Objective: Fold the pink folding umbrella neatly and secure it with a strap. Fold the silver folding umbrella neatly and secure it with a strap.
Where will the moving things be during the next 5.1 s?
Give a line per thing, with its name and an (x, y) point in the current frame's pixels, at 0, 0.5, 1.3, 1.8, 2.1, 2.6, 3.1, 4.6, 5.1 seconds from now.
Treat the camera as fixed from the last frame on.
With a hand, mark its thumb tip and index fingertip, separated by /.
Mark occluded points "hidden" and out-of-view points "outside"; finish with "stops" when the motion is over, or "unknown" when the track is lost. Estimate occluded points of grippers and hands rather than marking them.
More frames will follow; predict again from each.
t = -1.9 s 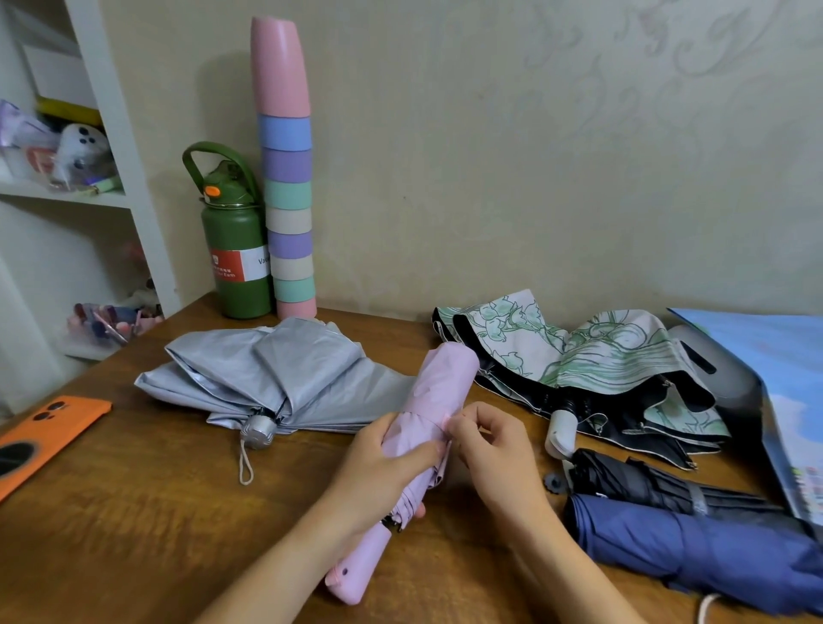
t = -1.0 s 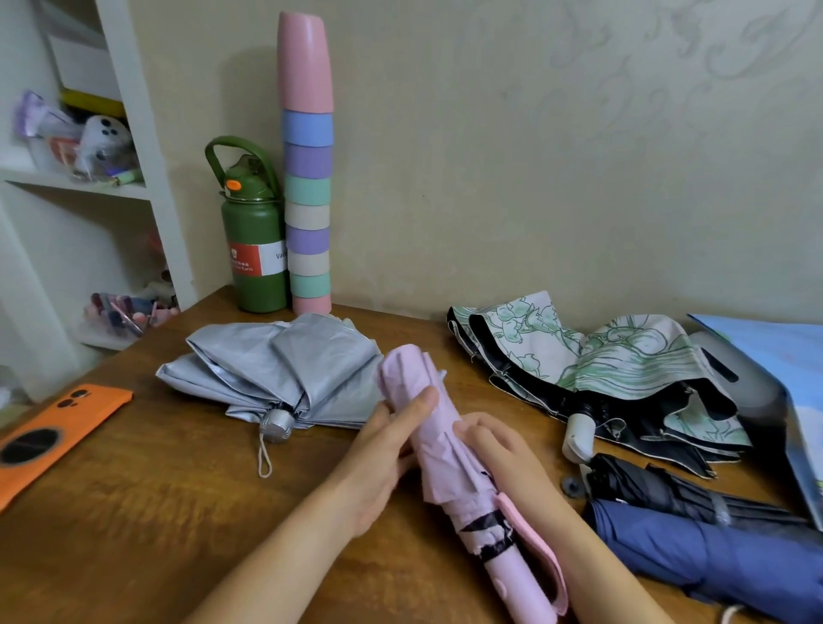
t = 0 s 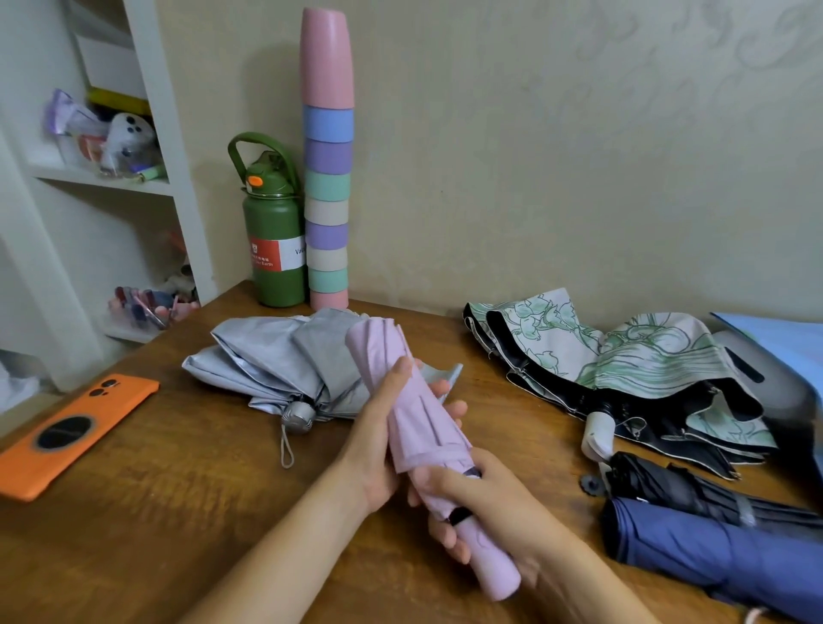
pink folding umbrella: (428, 446) (371, 402) (395, 379) (372, 415) (399, 427) (417, 423) (660, 463) (763, 617) (763, 617)
left hand: (411, 362)/(442, 378) (356, 345)/(385, 356) (419, 371)/(434, 380) (333, 340)/(341, 342) (373, 352)/(379, 363) (344, 349)/(345, 348) (619, 496)/(596, 427) (528, 465)/(531, 462) (355, 420)/(364, 375)
right hand: (408, 475)/(416, 498) (411, 461)/(421, 453) (422, 441)/(449, 453) (407, 475)/(431, 436) (401, 471)/(415, 417) (427, 469)/(431, 411) (682, 486)/(663, 426) (562, 422)/(556, 414) (442, 440)/(444, 430)

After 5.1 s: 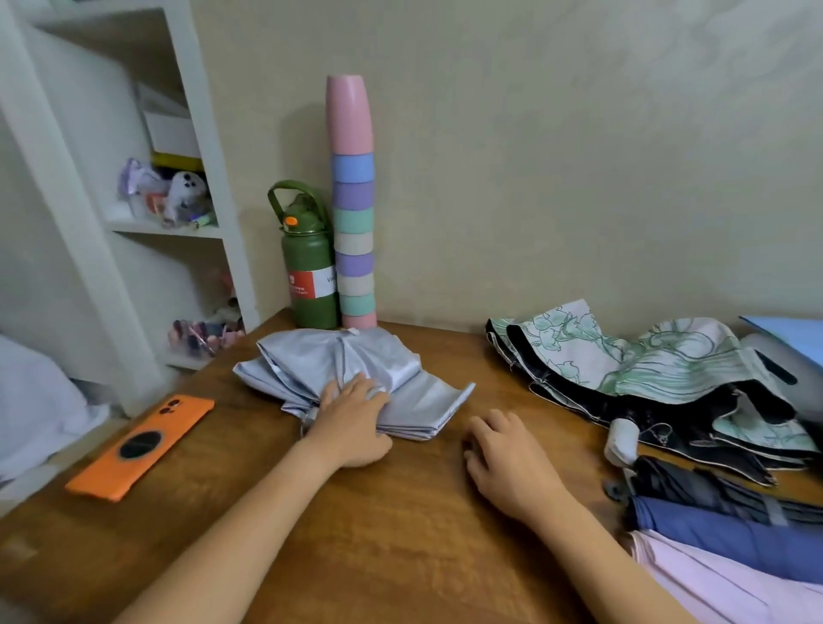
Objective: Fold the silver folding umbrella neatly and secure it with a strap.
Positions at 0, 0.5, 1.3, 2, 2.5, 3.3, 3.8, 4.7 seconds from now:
silver folding umbrella: (342, 373) (383, 388) (458, 421) (478, 408) (455, 411) (451, 388) (438, 431) (441, 414)
left hand: (385, 431)/(392, 390) (369, 415)/(380, 387) (435, 426)/(423, 431) (404, 388)/(415, 440) (409, 406)/(404, 394) (396, 400)/(392, 369) (413, 425)/(393, 349) (425, 411)/(420, 395)
right hand: (466, 448)/(468, 439) (471, 448)/(473, 436) (504, 410)/(518, 406) (456, 448)/(479, 421) (433, 448)/(455, 423) (488, 399)/(517, 400) (494, 413)/(513, 429) (465, 416)/(484, 360)

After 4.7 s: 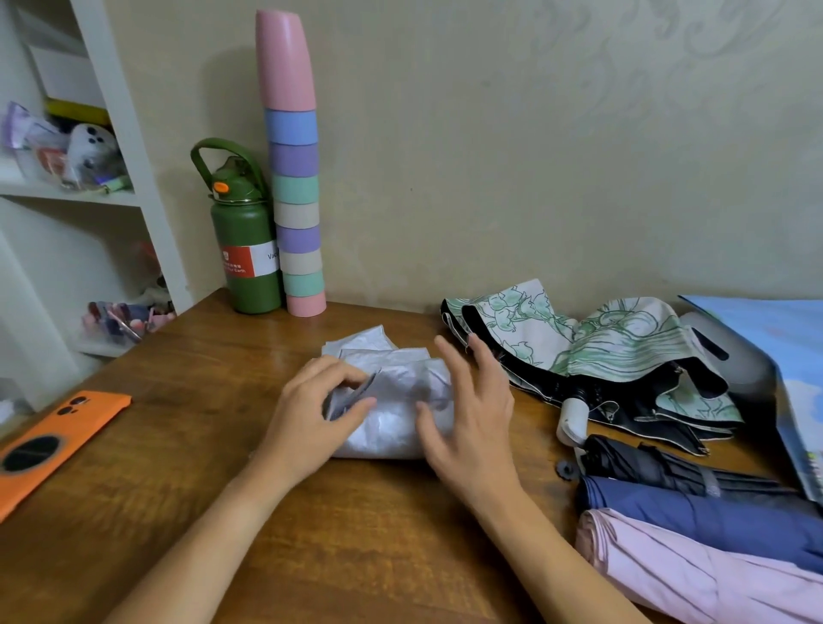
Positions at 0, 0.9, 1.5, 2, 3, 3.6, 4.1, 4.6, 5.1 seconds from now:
silver folding umbrella: (392, 405) (409, 392) (397, 398) (397, 396) (392, 374) (394, 389) (397, 399) stops
left hand: (375, 400)/(370, 383) (355, 398)/(381, 392) (381, 494)/(398, 435) (329, 417)/(334, 415) (359, 427)/(345, 389) (352, 438)/(367, 425) (363, 459)/(372, 419) (368, 461)/(369, 403) (368, 462)/(369, 406)
right hand: (419, 404)/(439, 344) (402, 474)/(386, 456) (379, 498)/(400, 499) (465, 428)/(453, 402) (418, 404)/(419, 405) (402, 443)/(415, 436) (419, 429)/(419, 437) (481, 431)/(475, 421) (471, 417)/(450, 404)

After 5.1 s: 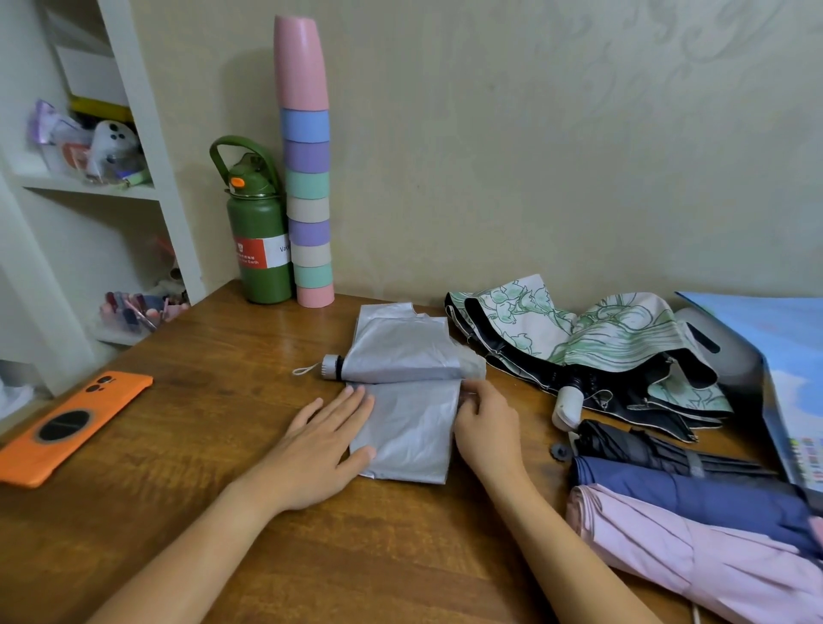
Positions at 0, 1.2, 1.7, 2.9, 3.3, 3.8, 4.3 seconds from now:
left hand: (373, 441)/(375, 390) (411, 436)/(405, 388) (414, 431)/(410, 384) (423, 450)/(416, 395) (424, 445)/(416, 397) (314, 394)/(341, 405) (400, 451)/(410, 400)
right hand: (471, 401)/(451, 389) (434, 399)/(427, 397) (427, 392)/(439, 374) (431, 389)/(451, 367) (416, 382)/(438, 385) (421, 391)/(417, 405) (425, 408)/(432, 380)

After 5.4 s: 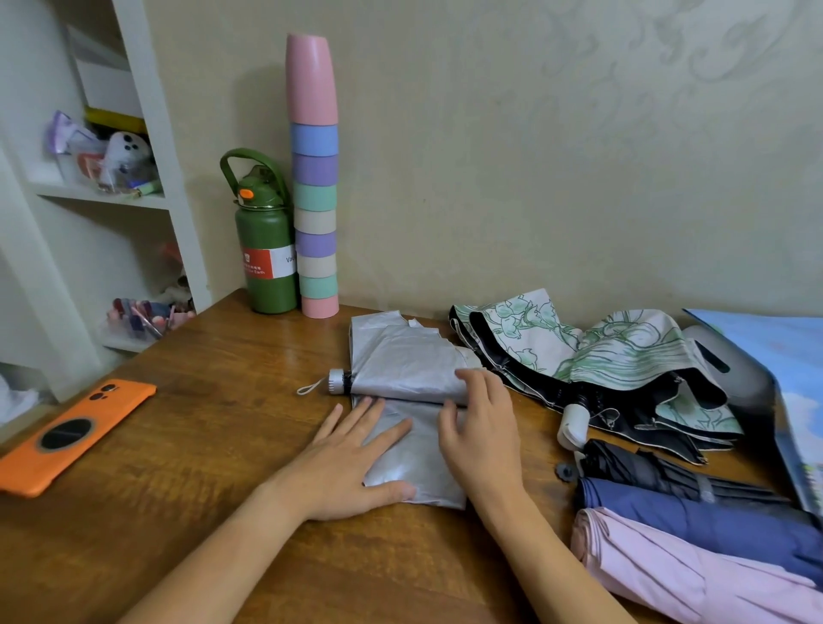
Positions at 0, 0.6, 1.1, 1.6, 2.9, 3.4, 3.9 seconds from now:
left hand: (413, 486)/(413, 415) (332, 409)/(350, 414) (392, 425)/(398, 397) (411, 495)/(400, 406) (386, 413)/(405, 411) (349, 386)/(361, 416) (369, 408)/(367, 433)
right hand: (451, 405)/(457, 375) (485, 372)/(441, 426) (407, 442)/(416, 402) (437, 415)/(467, 361) (465, 372)/(450, 394) (461, 373)/(418, 396) (375, 476)/(392, 443)

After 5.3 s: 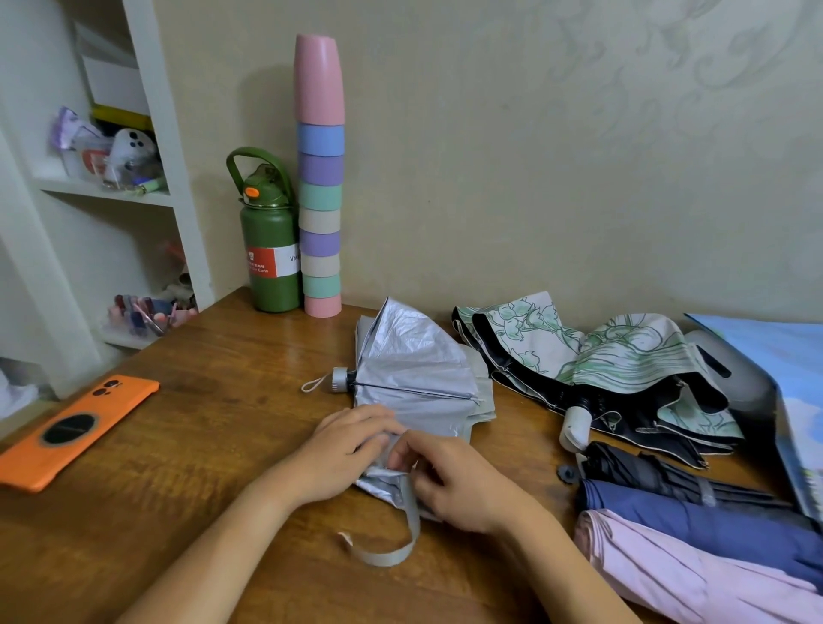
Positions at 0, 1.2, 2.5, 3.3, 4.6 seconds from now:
left hand: (383, 433)/(410, 430) (386, 450)/(407, 425) (404, 479)/(408, 418) (336, 368)/(372, 393) (373, 401)/(371, 398)
right hand: (420, 475)/(394, 466) (386, 511)/(378, 520) (434, 388)/(460, 366) (408, 451)/(426, 466) (443, 396)/(449, 418)

